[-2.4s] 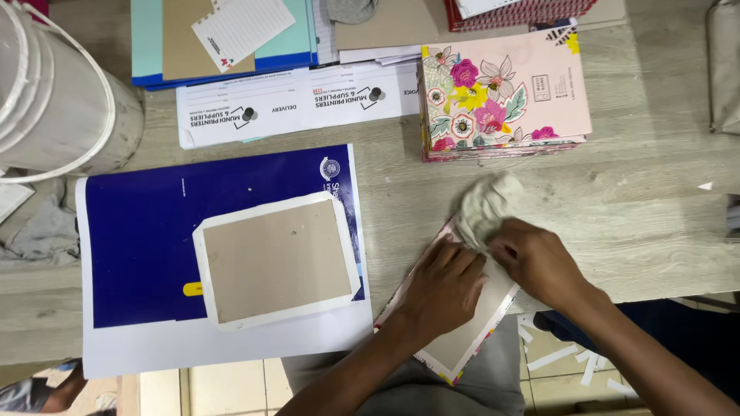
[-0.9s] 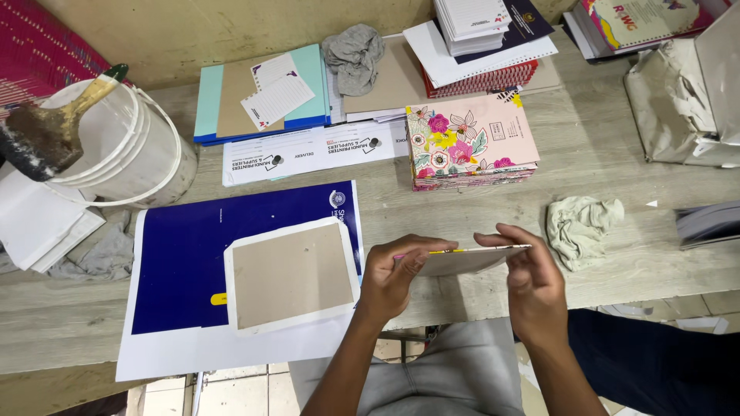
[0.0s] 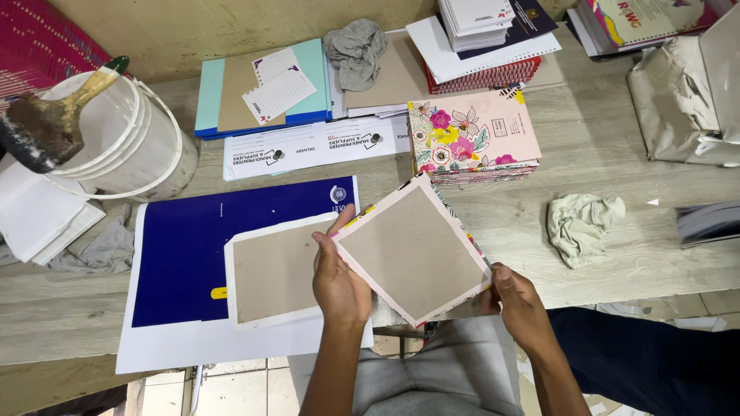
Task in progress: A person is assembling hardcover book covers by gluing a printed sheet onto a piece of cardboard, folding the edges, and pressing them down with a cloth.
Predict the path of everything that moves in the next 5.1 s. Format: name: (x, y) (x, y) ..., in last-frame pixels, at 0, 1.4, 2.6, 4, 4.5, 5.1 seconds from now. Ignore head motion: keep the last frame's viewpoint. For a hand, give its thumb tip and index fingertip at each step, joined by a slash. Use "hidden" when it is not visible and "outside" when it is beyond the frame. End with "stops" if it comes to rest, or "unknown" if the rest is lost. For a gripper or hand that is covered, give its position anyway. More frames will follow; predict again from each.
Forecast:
pink floral-edged cover board: (412, 251) (491, 130) stops
cardboard with white paper flaps: (281, 272) (290, 270) (285, 265) (302, 268) stops
blue and white printed sheet: (244, 273) (244, 273) (244, 273) (309, 276) (300, 279) (300, 279)
wide wooden glue brush: (55, 118) (55, 118) (55, 118) (55, 118) (64, 105) (162, 145)
left hand: (316, 241)/(351, 216) (216, 333)/(225, 319) (228, 320)/(223, 309) (201, 286)/(190, 271) (87, 106)/(84, 87) (185, 171)/(171, 156)
right hand: (505, 273)/(487, 305) (431, 211)/(418, 219) (388, 282)/(379, 279) (455, 324)/(448, 326) unknown

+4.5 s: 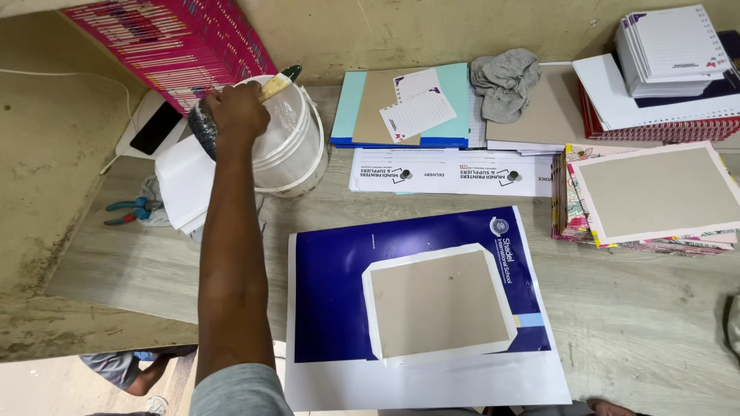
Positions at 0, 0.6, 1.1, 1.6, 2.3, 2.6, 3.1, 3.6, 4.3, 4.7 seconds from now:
wide wooden glue brush: (240, 106) (360, 175) (550, 304) (541, 299) (555, 331) (516, 243) (551, 320) (420, 260) (414, 259) (472, 238)
left hand: (261, 111)/(261, 93) (380, 204)/(373, 188) (558, 348)/(583, 318) (458, 340)/(452, 290) (457, 338)/(452, 288) (457, 336)/(452, 286) (452, 332)/(449, 299) (457, 335)/(457, 305) (455, 339)/(453, 305) (452, 338)/(449, 305)

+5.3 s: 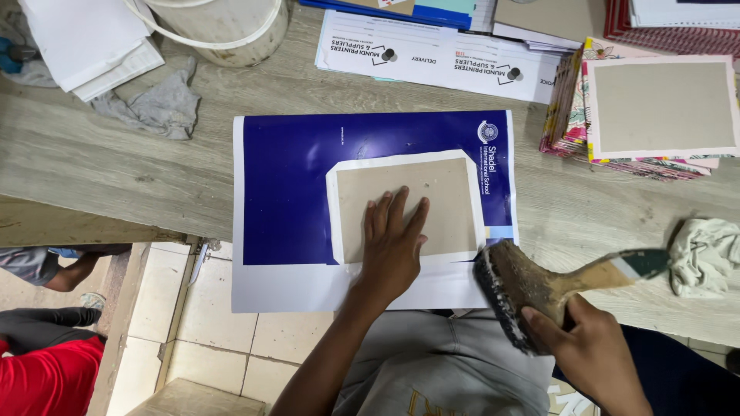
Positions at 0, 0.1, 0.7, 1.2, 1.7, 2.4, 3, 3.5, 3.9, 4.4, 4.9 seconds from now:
cardboard with white paper flaps: (405, 210) (405, 211) (408, 207) (405, 207) (406, 206) (405, 206) (400, 202) (409, 208) (417, 218) (427, 215) (425, 211)
wide wooden glue brush: (546, 291) (560, 297) (358, 302) (419, 292) (483, 283) (536, 259) (511, 217) (360, 216) (373, 209) (365, 245) (361, 286)
left hand: (419, 243)/(426, 210) (414, 242)/(422, 212) (389, 213)/(390, 207) (386, 212)/(391, 209) (387, 214)/(386, 213) (390, 216)/(384, 212) (404, 236)/(394, 206) (473, 273)/(414, 235) (483, 280)/(418, 235) (473, 277)/(434, 253) (479, 282)/(398, 257)
right hand: (529, 318)/(568, 345) (546, 324)/(576, 342) (396, 307)/(360, 282) (433, 303)/(414, 276) (483, 299)/(465, 273) (569, 290)/(534, 258) (492, 245)/(516, 262) (383, 230)/(358, 207) (375, 207)/(344, 216) (372, 239)/(348, 240) (372, 275)/(358, 280)

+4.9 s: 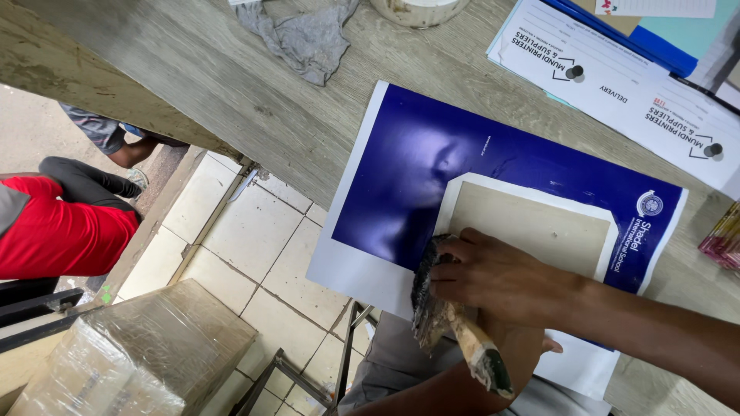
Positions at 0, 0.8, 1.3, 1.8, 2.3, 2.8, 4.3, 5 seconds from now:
wide wooden glue brush: (451, 310) (455, 297) (470, 275) (501, 182) (538, 205) (472, 280) (695, 126) outside
left hand: (551, 342)/(474, 279) (563, 350)/(519, 324) (564, 351)/(519, 333) (565, 352)/(523, 269) (564, 352)/(521, 267) (536, 327)/(527, 293) (557, 339)/(524, 264) (550, 336)/(525, 265)
right hand: (467, 304)/(449, 301) (468, 287)/(454, 290) (480, 270)/(457, 266) (528, 198)/(492, 172) (560, 203)/(533, 191) (456, 283)/(445, 278) (665, 179)/(660, 153) outside

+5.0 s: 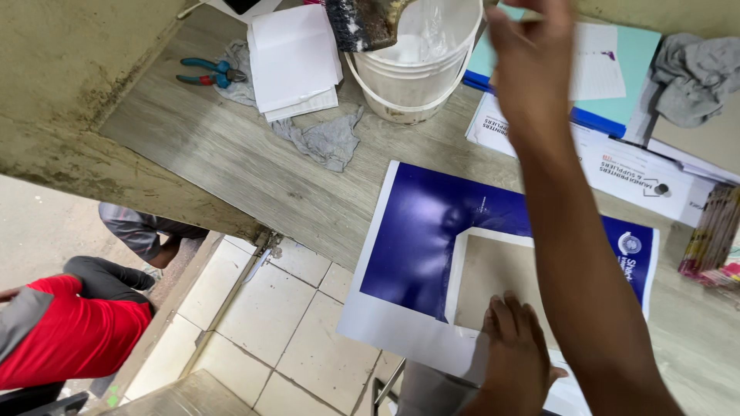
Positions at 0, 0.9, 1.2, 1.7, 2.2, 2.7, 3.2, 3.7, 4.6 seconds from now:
cardboard with white paper flaps: (515, 289) (540, 297) (538, 298) (535, 296) (527, 290) (530, 288) (524, 297) (718, 415) (669, 395)
blue and white printed sheet: (499, 289) (499, 289) (499, 289) (499, 289) (499, 289) (499, 289) (499, 289) (446, 266) (259, 227)
left hand: (567, 376)/(527, 308) (579, 375)/(580, 334) (580, 376)/(580, 336) (583, 375)/(583, 338) (585, 365)/(586, 352) (577, 354)/(573, 345) outside/(552, 405) (378, 307)/(368, 314) (185, 271)/(168, 279)
right hand: (484, 31)/outside (683, 402)/(662, 384) (699, 384)/(671, 371) (696, 390)/(672, 379) (693, 387)/(668, 373) (672, 373)/(652, 353) (575, 342)/(565, 311) outside outside

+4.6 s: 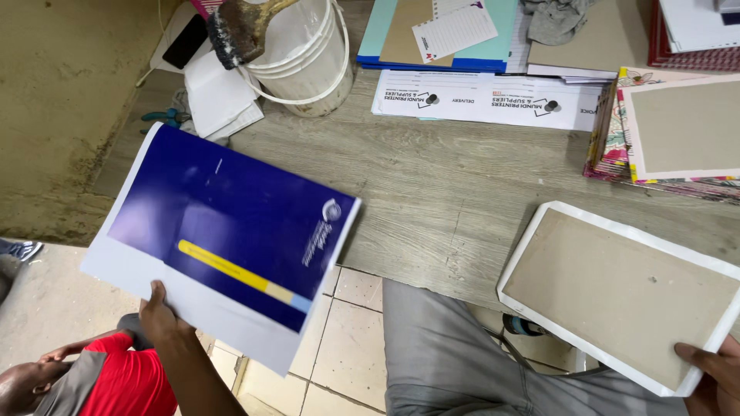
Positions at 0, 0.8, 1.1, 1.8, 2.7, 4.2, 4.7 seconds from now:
pale green-white cloth: outside outside outside outside (694, 210) (567, 187) (514, 168)
cardboard with white paper flaps: (619, 298) (556, 304) (532, 302) (549, 266) (543, 273) (541, 266) (537, 264)
blue and white printed sheet: (224, 242) (234, 191) stops
left hand: (159, 287)/(152, 299) (438, 240)/(428, 185) (492, 268)/(486, 260) (521, 225)/(531, 217) (560, 271)/(580, 249) (563, 261)/(553, 226) (565, 265)/(538, 239)
right hand: (679, 352)/(679, 318) (625, 352)/(615, 320) (591, 349)/(587, 321) (582, 262)/(602, 230) (663, 269)/(653, 253) (582, 249)/(569, 241) (530, 221)/(527, 225)

